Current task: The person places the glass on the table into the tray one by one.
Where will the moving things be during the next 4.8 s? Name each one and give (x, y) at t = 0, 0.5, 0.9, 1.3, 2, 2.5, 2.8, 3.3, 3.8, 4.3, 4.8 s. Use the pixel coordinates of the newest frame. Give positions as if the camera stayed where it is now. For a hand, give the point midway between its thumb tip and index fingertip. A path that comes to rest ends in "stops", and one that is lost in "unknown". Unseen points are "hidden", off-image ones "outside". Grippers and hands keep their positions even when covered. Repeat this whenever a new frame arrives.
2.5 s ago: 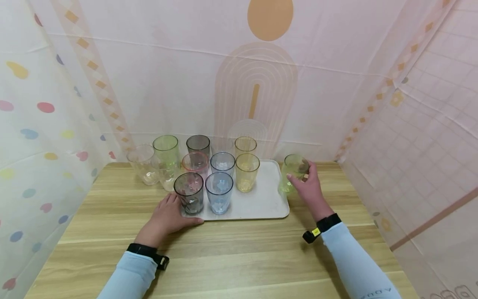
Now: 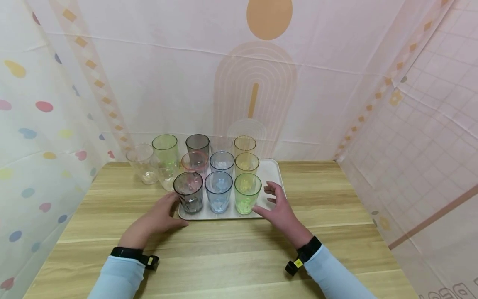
clear glass: (166, 174) (165, 173) (164, 171) (151, 185) (190, 221) (233, 220) (236, 222) (249, 219) (275, 208) (276, 169) (269, 156)
left hand: (176, 205) (153, 176) (155, 171) (141, 182) (178, 222) (218, 221) (221, 223) (203, 219) (165, 213) (162, 207) (162, 205)
right hand: (249, 193) (253, 198) (257, 200) (258, 203) (245, 217) (226, 218) (225, 219) (238, 215) (265, 204) (267, 164) (259, 147)

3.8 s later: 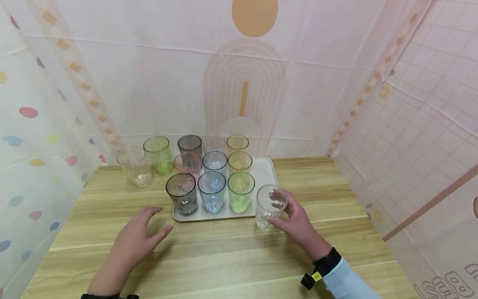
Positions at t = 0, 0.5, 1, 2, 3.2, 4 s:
clear glass: (269, 206) (269, 167) (262, 154) stops
left hand: (159, 215) (155, 209) (155, 208) (153, 208) (153, 209) (121, 167)
right hand: (259, 202) (260, 162) (252, 145) (254, 147) (267, 209) (266, 213)

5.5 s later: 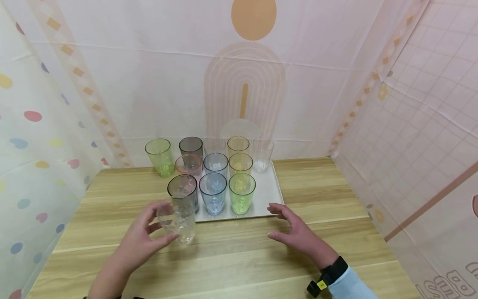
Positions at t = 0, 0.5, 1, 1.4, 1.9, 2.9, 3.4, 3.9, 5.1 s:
clear glass: (178, 222) (228, 222) (240, 228) (253, 223) (275, 217) (269, 169) (265, 169) stops
left hand: (166, 218) (214, 222) (227, 226) (200, 222) (157, 218) (156, 215) unknown
right hand: (257, 217) (238, 222) (228, 230) (240, 224) (263, 216) (258, 165) (253, 166) (253, 169) (270, 206)

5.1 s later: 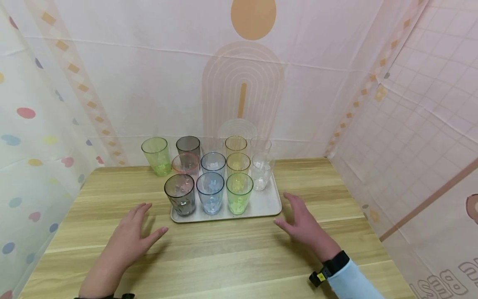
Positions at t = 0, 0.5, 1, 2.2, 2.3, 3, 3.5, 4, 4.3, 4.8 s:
green glass: (158, 156) (158, 156) (158, 156) (134, 194) (133, 204) (186, 228) (236, 233) (240, 235) (247, 232) (270, 224)
left hand: (150, 215) (144, 213) (134, 166) (119, 188) (118, 198) (172, 224) (221, 229) (225, 232) (205, 228) (150, 222)
right hand: (267, 206) (263, 218) (262, 219) (266, 219) (267, 219) (258, 221) (236, 230) (228, 233) (235, 228) (257, 220)

